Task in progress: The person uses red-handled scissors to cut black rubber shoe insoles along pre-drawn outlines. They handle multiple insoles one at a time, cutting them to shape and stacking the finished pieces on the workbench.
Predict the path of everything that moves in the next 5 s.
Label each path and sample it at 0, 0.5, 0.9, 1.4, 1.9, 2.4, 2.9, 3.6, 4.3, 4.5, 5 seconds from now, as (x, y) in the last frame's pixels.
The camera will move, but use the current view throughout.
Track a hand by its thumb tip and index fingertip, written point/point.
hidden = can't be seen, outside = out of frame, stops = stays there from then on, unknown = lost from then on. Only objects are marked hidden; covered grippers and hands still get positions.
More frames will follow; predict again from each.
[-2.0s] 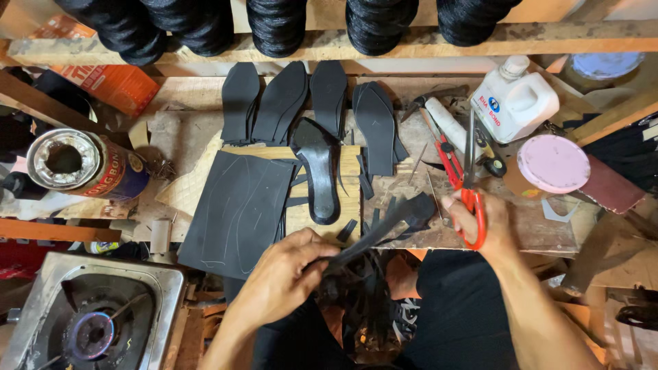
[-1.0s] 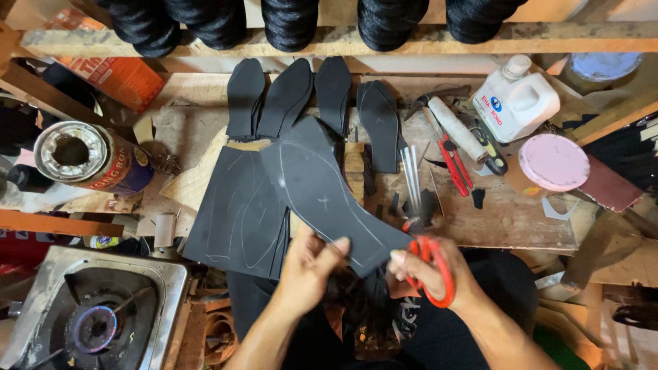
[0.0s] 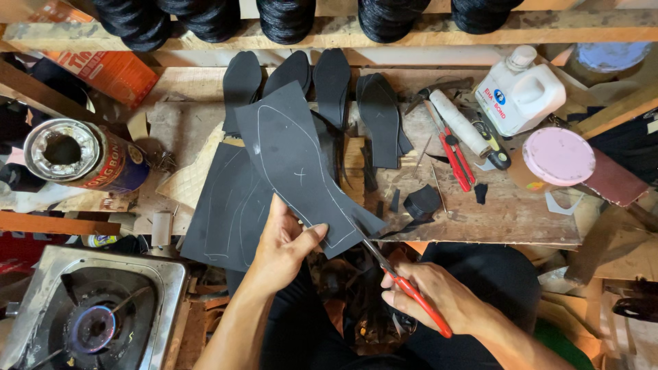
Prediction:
red-handled scissors: (399, 277) (401, 279) (401, 279) (398, 277) (397, 278) (396, 278) (398, 282) (403, 281) (398, 286) (401, 288) (395, 294)
black rubber insole piece marked with a cross: (300, 173) (300, 174) (300, 174) (301, 178) (312, 187) (313, 198) (320, 205) (325, 215) (324, 218) stops
left hand: (322, 228)/(302, 172) (324, 228)/(304, 173) (324, 228)/(304, 176) (326, 232)/(304, 180) (335, 240)/(314, 188) (330, 231)/(312, 192) (338, 237)/(323, 202) (336, 237)/(327, 210) (334, 241)/(326, 213) (338, 239)/(331, 215) (340, 242)/(326, 208)
right hand: (386, 298)/(394, 290) (388, 297)/(398, 292) (391, 298)/(408, 298) (387, 296)/(402, 299) (386, 294)/(406, 298) (385, 296)/(398, 295) (386, 295)/(404, 300) (385, 295)/(398, 296) (378, 296)/(385, 296) (379, 293)/(382, 287) (371, 291)/(375, 296)

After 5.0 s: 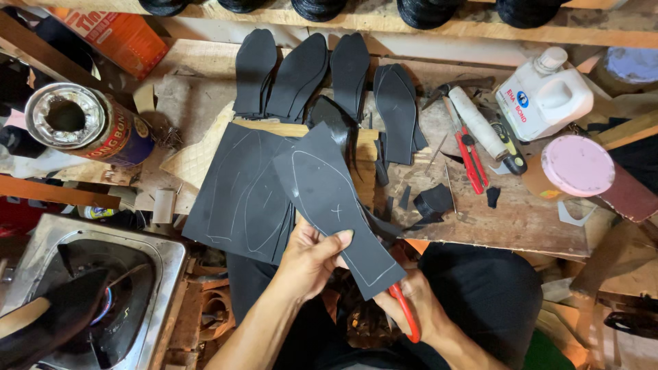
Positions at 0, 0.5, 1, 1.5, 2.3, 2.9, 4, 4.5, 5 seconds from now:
red-handled scissors: (396, 291) (407, 304) (404, 312) (402, 312) (389, 237) (398, 242) (398, 257) stops
black rubber insole piece marked with a cross: (336, 211) (339, 218) (340, 220) (338, 224) (344, 205) (356, 218) (353, 235) (352, 243) (350, 252)
left hand: (347, 234)/(334, 199) (344, 228)/(336, 205) (344, 229)/(335, 207) (332, 217)/(314, 182) (342, 186)/(329, 151) (356, 195)/(342, 151) (352, 214)/(343, 173) (354, 223)/(347, 181) (354, 232)/(349, 182)
right hand: (372, 286)/(375, 291) (371, 274)/(370, 271) (374, 280)/(376, 283) (366, 278)/(369, 279) (384, 255)/(389, 264) (391, 260)/(390, 264) (387, 277)/(393, 286) (383, 276)/(392, 281) (386, 276)/(396, 281)

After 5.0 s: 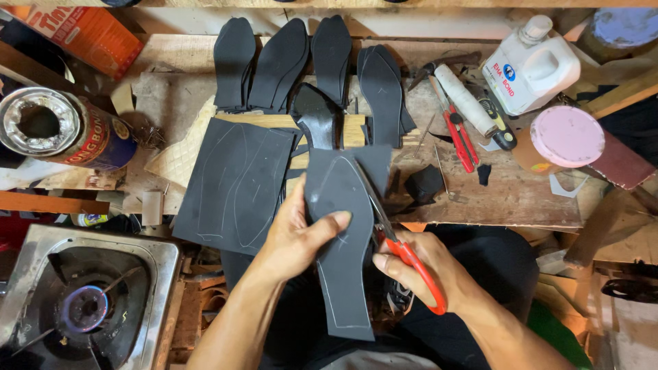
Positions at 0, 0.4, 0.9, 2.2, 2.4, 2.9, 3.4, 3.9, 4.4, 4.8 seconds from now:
red-handled scissors: (395, 244) (399, 247) (402, 252) (419, 259) (431, 266) (474, 271) (411, 271) (405, 266) (414, 282) (422, 290)
black rubber insole piece marked with a cross: (342, 241) (347, 250) (349, 269) (335, 278) (328, 280) (318, 282) (305, 219) (296, 215) (293, 205) (296, 202)
left hand: (344, 220)/(337, 169) (349, 230)/(346, 179) (356, 246)/(358, 195) (351, 266)/(369, 210) (343, 267)/(370, 221) (315, 247)/(350, 225) (371, 226)/(364, 208) (360, 222)/(356, 208) (358, 230)/(358, 221) (357, 235)/(356, 220)
right hand: (381, 262)/(391, 266) (382, 266)/(393, 271) (384, 270)/(375, 253) (412, 290)/(416, 286) (424, 291)/(421, 279) (461, 300)/(473, 291) (400, 297)/(399, 300) (391, 290)/(383, 281) (405, 309)/(409, 307) (409, 312)/(416, 309)

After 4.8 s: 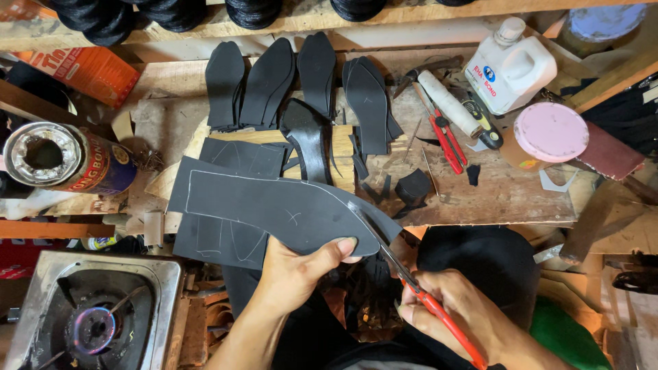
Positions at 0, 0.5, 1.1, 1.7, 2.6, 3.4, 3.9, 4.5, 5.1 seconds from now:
red-handled scissors: (418, 293) (411, 286) (410, 285) (414, 289) (417, 297) (407, 291) (406, 289) (409, 294) (403, 285)
black rubber insole piece marked with a cross: (286, 214) (290, 215) (298, 215) (303, 213) (328, 219) (338, 227) (338, 229) (332, 230) (345, 243)
left hand: (348, 242)/(346, 227) (350, 244)/(352, 233) (356, 251)/(357, 235) (357, 256)/(359, 243) (352, 239)/(339, 210) (358, 252)/(347, 215) (356, 257)/(345, 215) (341, 244)/(339, 209) (354, 248)/(346, 208)
right hand: (406, 316)/(414, 313) (401, 312)/(412, 311) (398, 309)/(409, 308) (399, 304)/(419, 306) (408, 315)/(422, 316) (399, 314)/(403, 310) (397, 311)/(405, 310) (402, 314)/(421, 318) (393, 306)/(389, 297)

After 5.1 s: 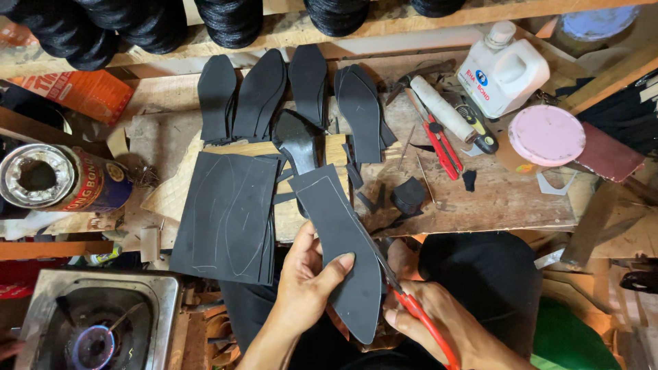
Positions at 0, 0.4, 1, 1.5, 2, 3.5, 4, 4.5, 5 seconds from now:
red-handled scissors: (401, 295) (406, 298) (400, 292) (398, 286) (400, 262) (405, 267) stops
black rubber insole piece marked with a cross: (340, 255) (340, 252) (349, 273) (345, 261) (356, 249) (312, 271) stops
left hand: (350, 259)/(341, 219) (349, 260)/(338, 218) (347, 251)/(333, 209) (337, 223)/(324, 187) (352, 210)/(337, 166) (345, 241)/(352, 233) stops
right hand: (392, 317)/(388, 308) (394, 315)/(414, 320) (386, 310)/(387, 302) (390, 301)/(403, 305) (376, 260)/(377, 262) (401, 292)/(407, 286) (402, 294)/(404, 284) (404, 289)/(413, 287) (397, 283)/(421, 287)

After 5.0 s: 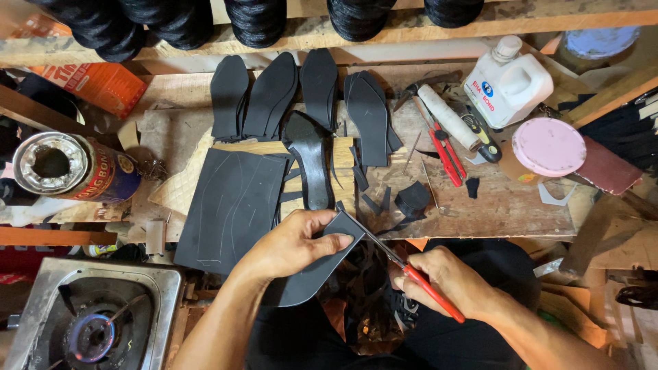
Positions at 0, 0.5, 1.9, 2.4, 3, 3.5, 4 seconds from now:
red-handled scissors: (407, 269) (450, 167) (468, 184) (474, 178) (475, 170) stops
black rubber insole piece marked with a cross: (311, 270) (336, 157) (367, 109) (371, 113) stops
left hand: (347, 244)/(356, 236) (285, 160)/(268, 139) (389, 161)/(382, 130) (302, 169)/(286, 145) (288, 165)/(256, 148) (291, 167)/(256, 146) (277, 171)/(265, 160)
right hand: (398, 286)/(421, 291) (432, 186)/(440, 196) (443, 191)/(446, 197) (449, 186)/(453, 202) (445, 175)/(447, 186) (442, 171)/(446, 185) (445, 176)/(445, 184)

